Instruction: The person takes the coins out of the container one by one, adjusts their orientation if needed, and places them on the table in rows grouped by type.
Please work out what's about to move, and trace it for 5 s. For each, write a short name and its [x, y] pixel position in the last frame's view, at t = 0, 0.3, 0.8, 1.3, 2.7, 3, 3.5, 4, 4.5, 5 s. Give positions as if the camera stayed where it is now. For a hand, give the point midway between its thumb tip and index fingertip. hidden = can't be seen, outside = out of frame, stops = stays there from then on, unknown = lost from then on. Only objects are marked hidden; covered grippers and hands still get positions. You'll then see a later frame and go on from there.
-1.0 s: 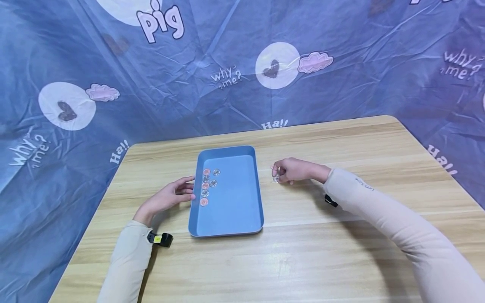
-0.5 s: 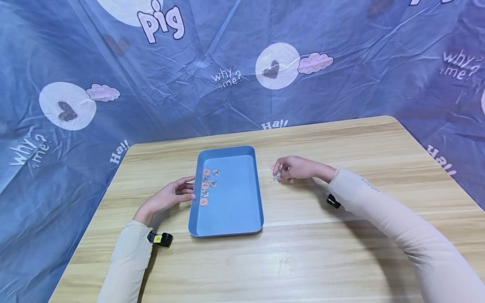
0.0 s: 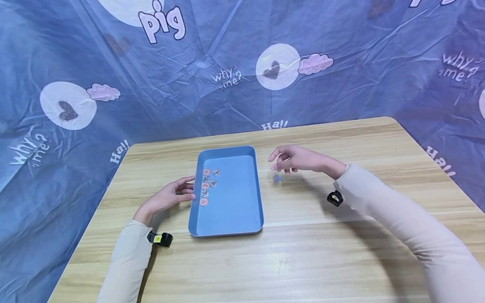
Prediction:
right hand: [278, 165] [266, 165] [234, 161] [215, 156] [221, 167] [220, 172] [220, 173] [219, 174] [219, 175] [223, 176]

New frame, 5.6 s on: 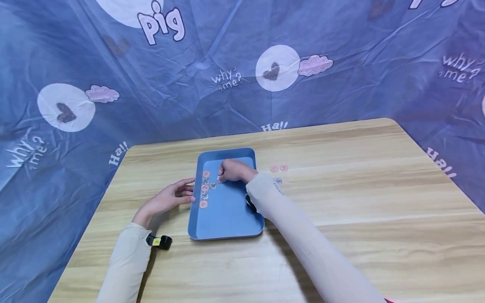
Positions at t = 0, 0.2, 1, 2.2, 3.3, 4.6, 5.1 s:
silver coin: [220, 178] [220, 179] [219, 179] [221, 176] [205, 163] [245, 161] [269, 160]
right hand: [223, 180] [222, 180] [224, 181] [221, 177] [207, 162] [251, 160] [276, 160]

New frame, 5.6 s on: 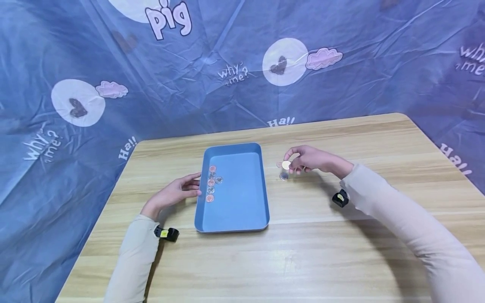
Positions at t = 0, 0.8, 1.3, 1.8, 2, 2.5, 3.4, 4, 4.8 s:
silver coin: [286, 165] [294, 173] stops
right hand: [294, 165] [299, 174] [300, 176] [300, 175] [302, 169] [299, 145] [248, 141] [224, 149] [215, 164]

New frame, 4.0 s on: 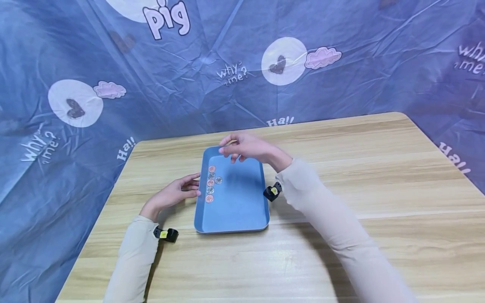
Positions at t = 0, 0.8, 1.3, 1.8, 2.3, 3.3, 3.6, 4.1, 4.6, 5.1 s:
right hand: [223, 149] [215, 164] [215, 173] [219, 179] stops

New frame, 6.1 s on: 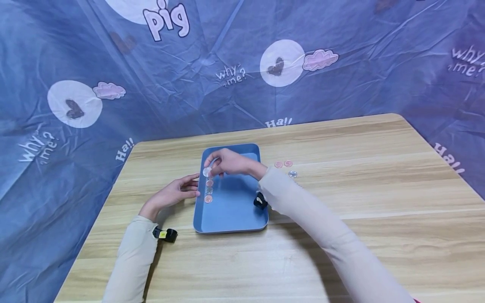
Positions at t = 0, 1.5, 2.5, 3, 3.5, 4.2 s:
silver coin: [208, 172] [258, 158] [300, 159] [304, 166] [304, 171] [304, 172]
right hand: [210, 172] [263, 157] [307, 160] [311, 167] [310, 173] [310, 175]

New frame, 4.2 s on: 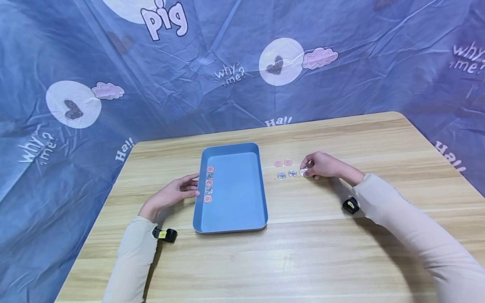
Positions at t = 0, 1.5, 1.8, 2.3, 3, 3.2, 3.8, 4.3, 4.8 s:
right hand: [310, 174] [309, 157] [303, 154] [278, 155] [230, 168] [220, 175] [209, 187] [209, 196] [210, 199]

